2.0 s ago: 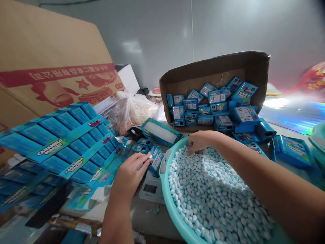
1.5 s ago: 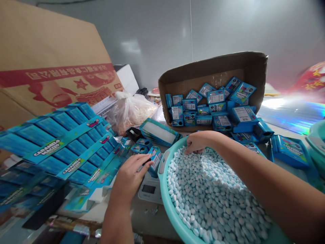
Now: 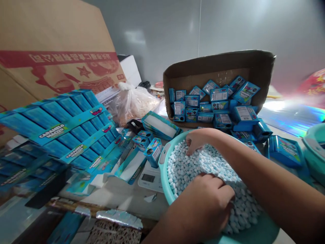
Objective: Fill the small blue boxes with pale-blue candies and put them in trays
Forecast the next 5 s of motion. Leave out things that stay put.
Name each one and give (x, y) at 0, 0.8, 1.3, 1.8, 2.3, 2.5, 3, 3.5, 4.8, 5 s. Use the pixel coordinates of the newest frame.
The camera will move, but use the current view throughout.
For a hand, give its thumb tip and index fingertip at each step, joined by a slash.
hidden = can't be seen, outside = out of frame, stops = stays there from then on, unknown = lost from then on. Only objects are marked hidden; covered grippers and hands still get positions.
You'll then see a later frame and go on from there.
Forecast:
left hand: (231, 206)/(227, 204) (148, 150)/(146, 148) (191, 174)/(193, 166) (224, 216)/(227, 213) (220, 208)/(226, 210) (219, 208)/(225, 206) (144, 151)/(147, 148) (150, 150)/(157, 150) (218, 196)/(209, 193) (215, 197)/(212, 198)

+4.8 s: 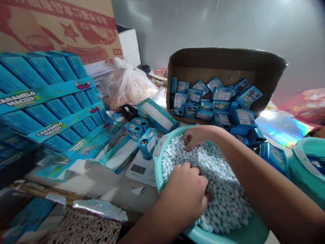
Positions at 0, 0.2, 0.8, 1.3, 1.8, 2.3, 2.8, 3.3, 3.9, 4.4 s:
left hand: (212, 196)/(203, 192) (209, 196)/(206, 197) (207, 190)/(208, 192) (147, 142)/(146, 140) (147, 140)/(145, 140) (114, 144)/(116, 136) (117, 142)/(122, 138) (128, 143)/(129, 139) (130, 146)/(129, 142) (147, 156)/(151, 153)
right hand: (185, 154)/(189, 147) (186, 155)/(188, 147) (186, 155)/(188, 148) (185, 153)/(188, 147) (185, 153)/(188, 148) (185, 153)/(189, 148) (189, 152)/(189, 148) (196, 148)/(192, 148) (179, 145)/(178, 149) (156, 154)/(151, 157)

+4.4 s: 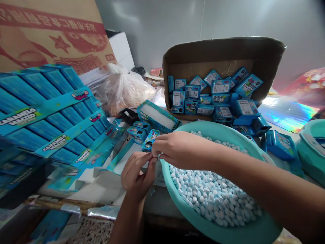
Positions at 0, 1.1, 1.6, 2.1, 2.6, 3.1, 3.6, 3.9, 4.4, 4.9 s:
left hand: (153, 158)/(156, 155) (124, 147)/(119, 145) (200, 186)/(203, 179) (214, 182)/(214, 184) (210, 180)/(212, 177) (193, 166)/(199, 164) (148, 141)/(149, 140) (202, 170)/(212, 166) (230, 207)/(236, 203) (185, 162)/(189, 152)
right hand: (162, 155)/(158, 159) (185, 171)/(181, 165) (192, 142)/(191, 144) (193, 146)/(191, 141) (193, 151)/(188, 143) (193, 152)/(188, 144) (194, 153)/(187, 145) (194, 152)/(188, 145) (193, 152)/(187, 145) (193, 151)/(190, 148)

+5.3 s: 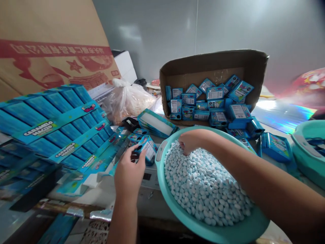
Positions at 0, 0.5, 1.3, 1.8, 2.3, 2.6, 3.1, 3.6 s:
small blue candy box: (148, 149) (126, 145) (134, 143) (132, 146) stops
small blue candy box: (202, 115) (202, 115) (202, 115) (203, 109) (191, 111) (183, 133) (187, 132) (175, 130)
left hand: (143, 150)/(138, 146) (132, 142)/(124, 144) (142, 146)/(135, 144) unknown
right hand: (188, 156)/(185, 151) (188, 156)/(186, 151) (187, 156)/(186, 151) (200, 121)/(197, 109) (200, 116)/(197, 110) (195, 143)/(195, 127) (186, 123)/(186, 122) (183, 134)/(188, 134)

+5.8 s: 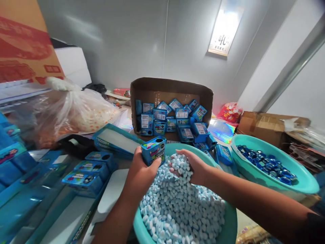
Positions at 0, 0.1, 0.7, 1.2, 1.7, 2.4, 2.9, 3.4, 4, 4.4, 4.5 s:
small blue candy box: (154, 151) (157, 153) (168, 161) stops
handful of pale-blue candies: (181, 166) (182, 162) (187, 138) (189, 139) (188, 139) (186, 140) (184, 140) (183, 140) (182, 145) (182, 141) (183, 142)
left hand: (159, 156)/(152, 150) (160, 158)/(154, 151) (165, 171)/(167, 159) (168, 173)/(169, 162) (169, 173)/(169, 162) stops
right hand: (176, 150)/(173, 157) (179, 149)/(176, 154) (185, 127)/(182, 127) (189, 128)/(186, 129) (189, 128)/(185, 131) (187, 127)/(185, 134) (185, 129)/(184, 136) (184, 133)/(185, 137) (184, 135)/(182, 137) (184, 130)/(178, 135) (184, 128)/(177, 135)

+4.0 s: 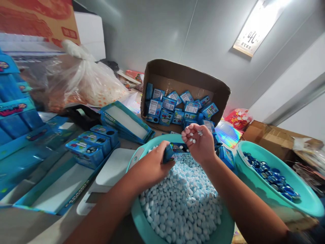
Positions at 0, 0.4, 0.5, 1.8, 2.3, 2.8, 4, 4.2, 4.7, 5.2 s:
small blue candy box: (174, 150) (175, 151) (175, 151) (172, 148) (169, 144) (169, 144) (161, 140) (162, 140) (161, 139) (167, 147)
few pale-blue candies: hidden hidden hidden hidden hidden hidden hidden (172, 160) (180, 141) (185, 132)
left hand: (174, 161)/(172, 153) (174, 161)/(173, 152) (174, 161)/(173, 152) (172, 157)/(171, 145) (172, 150)/(168, 141) (172, 151)/(169, 141) (167, 142)/(160, 136) (168, 142)/(161, 137) (166, 141)/(159, 136) (173, 149)/(166, 141)
right hand: (195, 126)/(193, 128) (196, 122)/(189, 125) (197, 120)/(188, 125) (186, 123)/(177, 132) (183, 125)/(178, 134) (173, 132)/(173, 130) (167, 178)/(165, 161) (169, 169)/(169, 165) (172, 142)/(175, 148) (183, 124)/(181, 131)

